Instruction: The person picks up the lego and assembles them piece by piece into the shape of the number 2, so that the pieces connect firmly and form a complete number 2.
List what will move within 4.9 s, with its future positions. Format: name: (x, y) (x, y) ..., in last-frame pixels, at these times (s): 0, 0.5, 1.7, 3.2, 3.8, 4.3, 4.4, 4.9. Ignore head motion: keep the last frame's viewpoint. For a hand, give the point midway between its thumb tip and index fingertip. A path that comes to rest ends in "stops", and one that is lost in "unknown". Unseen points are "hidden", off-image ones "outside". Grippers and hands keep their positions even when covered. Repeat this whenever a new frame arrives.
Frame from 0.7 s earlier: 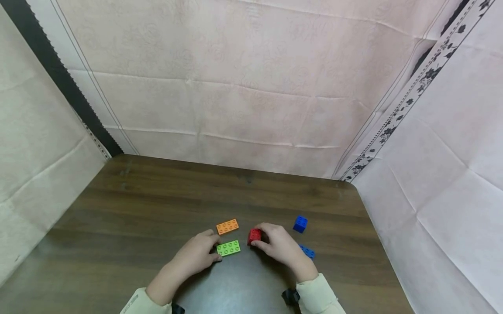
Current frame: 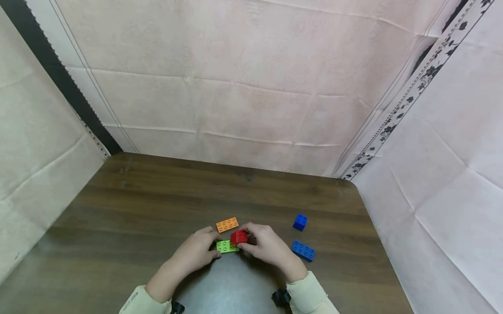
red square lego brick: (239, 238) (225, 244) stops
right hand: (236, 240) (222, 244) stops

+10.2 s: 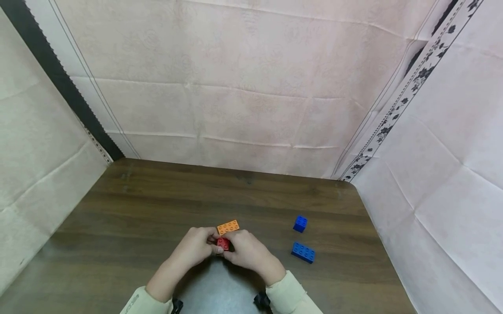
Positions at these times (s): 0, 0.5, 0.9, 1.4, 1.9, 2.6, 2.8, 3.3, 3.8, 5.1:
long blue lego brick: (303, 252) (303, 252) (302, 251) (301, 249) (298, 249) (282, 244) (276, 244) (272, 243) (266, 241) (244, 237)
right hand: (219, 249) (237, 244) (270, 238) (291, 248) (292, 250) (274, 244) (269, 244) (265, 244) (258, 242) (236, 238)

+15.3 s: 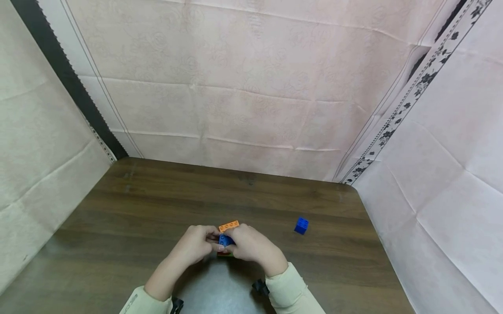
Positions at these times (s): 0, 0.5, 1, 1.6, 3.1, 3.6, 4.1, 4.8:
right hand: (224, 246) (224, 246) (224, 246) (223, 246) (225, 244) (230, 226) stops

